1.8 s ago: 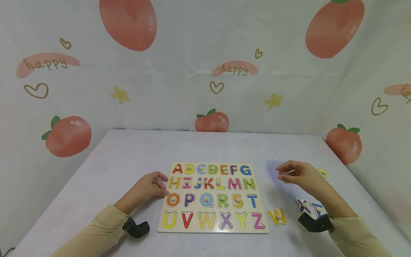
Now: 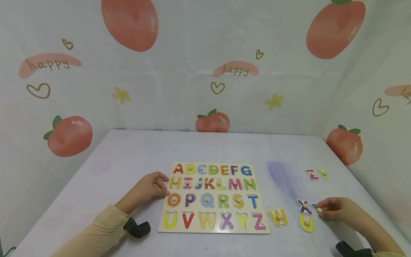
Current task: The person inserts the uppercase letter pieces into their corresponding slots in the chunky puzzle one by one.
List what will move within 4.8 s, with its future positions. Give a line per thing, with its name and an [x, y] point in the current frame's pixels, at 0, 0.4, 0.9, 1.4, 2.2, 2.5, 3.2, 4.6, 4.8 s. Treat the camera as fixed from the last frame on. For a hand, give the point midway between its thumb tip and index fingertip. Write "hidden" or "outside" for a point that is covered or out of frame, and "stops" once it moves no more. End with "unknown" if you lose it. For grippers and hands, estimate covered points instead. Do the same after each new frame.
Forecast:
blue letter T piece: [319, 211] [309, 195] [266, 192] [253, 201] stops
yellow letter U piece: [306, 223] [306, 223] [306, 223] [306, 223] [306, 223] [306, 223] [306, 223] [304, 219] [293, 205]
right hand: [317, 213] [307, 199] [266, 197] [252, 203] [252, 204] [265, 192] [303, 184] [306, 222] [292, 208]

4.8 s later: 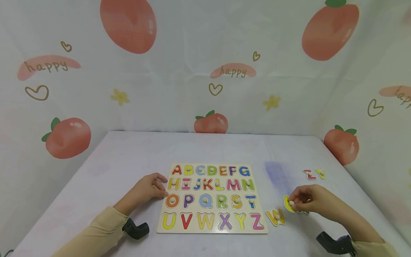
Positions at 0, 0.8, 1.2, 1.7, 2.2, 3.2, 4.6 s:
yellow letter U piece: [290, 204] [206, 205] [183, 215] [169, 220] stops
right hand: [290, 208] [206, 209] [182, 218] [168, 221] [164, 223] [220, 192] [329, 195]

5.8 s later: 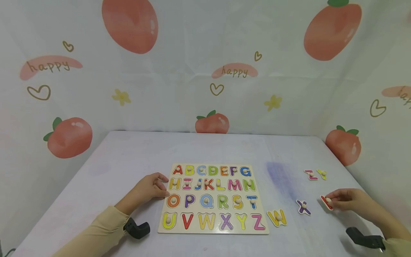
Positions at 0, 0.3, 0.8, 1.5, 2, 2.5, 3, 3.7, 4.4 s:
red letter V piece: [327, 203] [302, 187] [238, 189] [193, 211] [186, 220] stops
right hand: [329, 203] [303, 190] [238, 191] [192, 213] [184, 221] [183, 222] [205, 200] [266, 204] [277, 221]

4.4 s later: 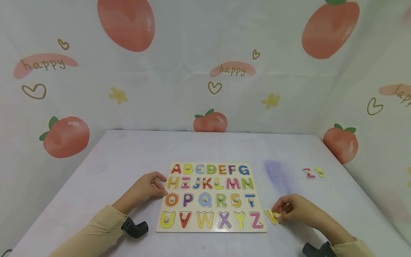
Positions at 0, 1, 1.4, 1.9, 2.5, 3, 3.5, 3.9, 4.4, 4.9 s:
yellow-orange letter W piece: [274, 216] [237, 206] [207, 217] [203, 220] stops
right hand: [275, 220] [238, 210] [208, 220] [203, 224] [202, 225] [228, 196] [279, 186] [299, 201] stops

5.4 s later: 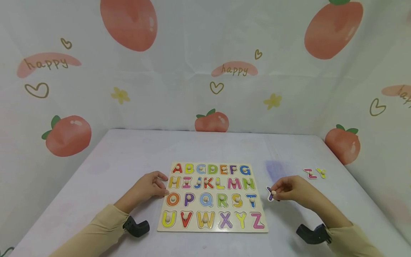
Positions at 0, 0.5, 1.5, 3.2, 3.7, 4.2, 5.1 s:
purple letter X piece: [272, 193] [235, 210] [225, 220] stops
yellow-green letter Y piece: [322, 173] [322, 173] [322, 173] [322, 173] [320, 171] [317, 165] [254, 192]
right hand: [271, 198] [235, 213] [224, 223] [321, 168] [322, 173] [317, 166] [253, 197]

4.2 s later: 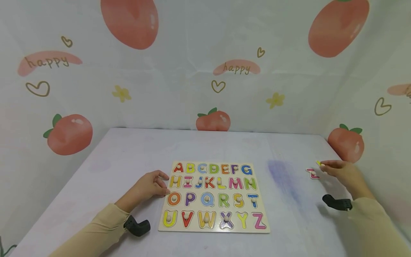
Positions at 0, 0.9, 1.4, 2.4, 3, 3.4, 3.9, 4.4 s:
yellow-green letter Y piece: [320, 165] [256, 193] [243, 217] stops
right hand: [320, 166] [254, 197] [244, 220] [241, 225] [249, 206] [285, 169] [312, 164] unknown

